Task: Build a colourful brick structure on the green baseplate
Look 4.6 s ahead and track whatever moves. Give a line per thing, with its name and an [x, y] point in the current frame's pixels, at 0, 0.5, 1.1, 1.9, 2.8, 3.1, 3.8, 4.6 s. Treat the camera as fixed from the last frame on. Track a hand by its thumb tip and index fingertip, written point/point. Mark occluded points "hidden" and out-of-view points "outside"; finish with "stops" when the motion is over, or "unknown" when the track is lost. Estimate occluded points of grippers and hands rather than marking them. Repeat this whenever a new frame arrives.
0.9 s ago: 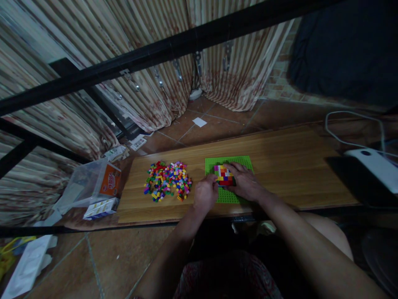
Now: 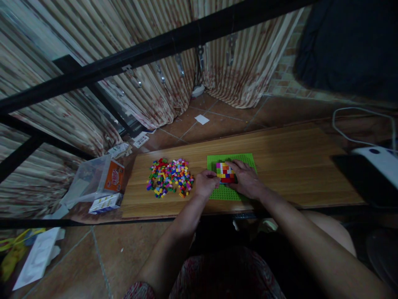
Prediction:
left hand: [220, 179]/[217, 176] [197, 182]/[196, 181] [174, 193]/[179, 191] [194, 188]/[198, 186] [217, 182]/[219, 176] [216, 183]/[219, 175] [216, 181]/[218, 173] [163, 206]/[166, 202]

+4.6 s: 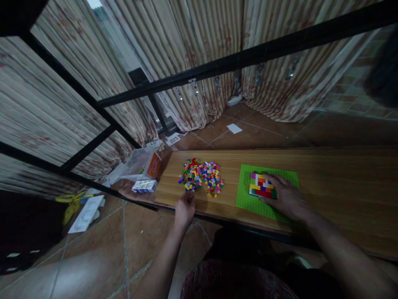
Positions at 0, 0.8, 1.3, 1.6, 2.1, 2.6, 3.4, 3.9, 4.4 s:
left hand: [192, 199]/[195, 197] [211, 193]/[213, 193] [210, 191]/[213, 191] [234, 189]/[238, 188] [249, 190]/[253, 190] [252, 190]/[249, 186] [233, 205]/[233, 207] [213, 198]/[215, 200] [221, 191]/[222, 186]

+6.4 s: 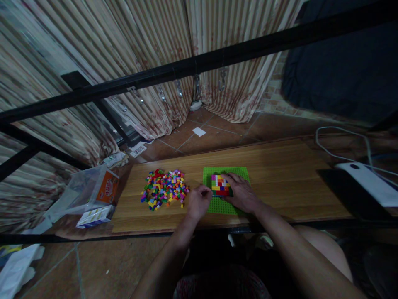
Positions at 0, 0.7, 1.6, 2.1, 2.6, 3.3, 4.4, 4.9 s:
small pink brick: hidden hidden hidden hidden [181, 197] [184, 194] [196, 215] [215, 176]
left hand: [210, 193]/[213, 196] [204, 196]/[207, 202] [189, 230]/[195, 225] [184, 218]/[188, 209] [178, 217]/[183, 214] [178, 216]/[182, 215] [186, 216]/[189, 211] [177, 200]/[180, 195]
right hand: [224, 197]/[221, 176] [226, 198]/[221, 177] [206, 244]/[196, 222] [208, 241]/[199, 229] [184, 199]/[181, 194] [184, 194]/[184, 196] [197, 217]/[196, 216] [217, 176]/[215, 176]

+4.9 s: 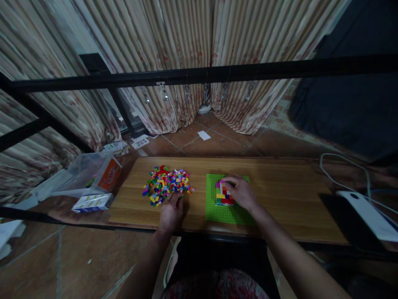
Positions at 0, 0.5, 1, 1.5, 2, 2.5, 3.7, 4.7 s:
small lime green brick: hidden hidden hidden hidden hidden hidden [174, 189] [209, 186]
left hand: [180, 200]/[183, 195] [204, 186]/[206, 182] [218, 181]/[220, 186] [218, 182]/[221, 185] [207, 191]/[210, 194] [161, 196]/[164, 196] [173, 191]/[175, 189] [211, 187]/[212, 183]
right hand: [224, 182]/[221, 182] [221, 184]/[217, 184] [221, 183]/[217, 184] [220, 185]/[218, 185] [239, 182]/[238, 182] [249, 191]/[248, 190] [249, 187]/[246, 188] [226, 188]/[226, 182]

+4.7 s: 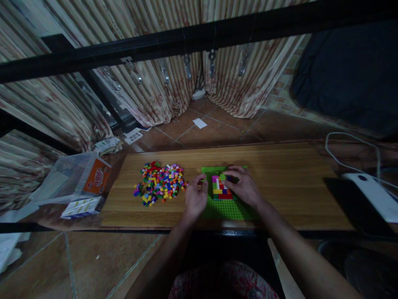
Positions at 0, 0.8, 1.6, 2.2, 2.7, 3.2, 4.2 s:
small lime green brick: [203, 182] [221, 175] [221, 179] stops
left hand: [206, 182]/[207, 177] [220, 178]/[222, 173] [212, 172]/[213, 168] [167, 199]/[167, 196] [160, 201]/[161, 197] [146, 204]/[148, 200] [137, 197]/[139, 191]
right hand: [222, 181]/[222, 175] [222, 179]/[220, 177] [221, 178]/[220, 176] [219, 180]/[220, 176] [219, 178]/[220, 179] [246, 175]/[245, 175] [248, 178]/[248, 178]

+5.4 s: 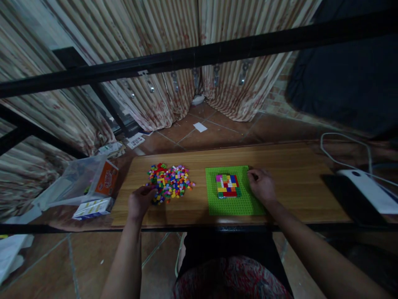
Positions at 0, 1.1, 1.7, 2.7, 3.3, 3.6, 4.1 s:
small purple brick: [154, 191] [218, 177] stops
left hand: [157, 190]/[154, 189] [217, 178]/[219, 178] [218, 178]/[218, 178] [219, 176]/[222, 178] [217, 175]/[220, 179] [205, 192]/[209, 192] [146, 209]/[148, 205]

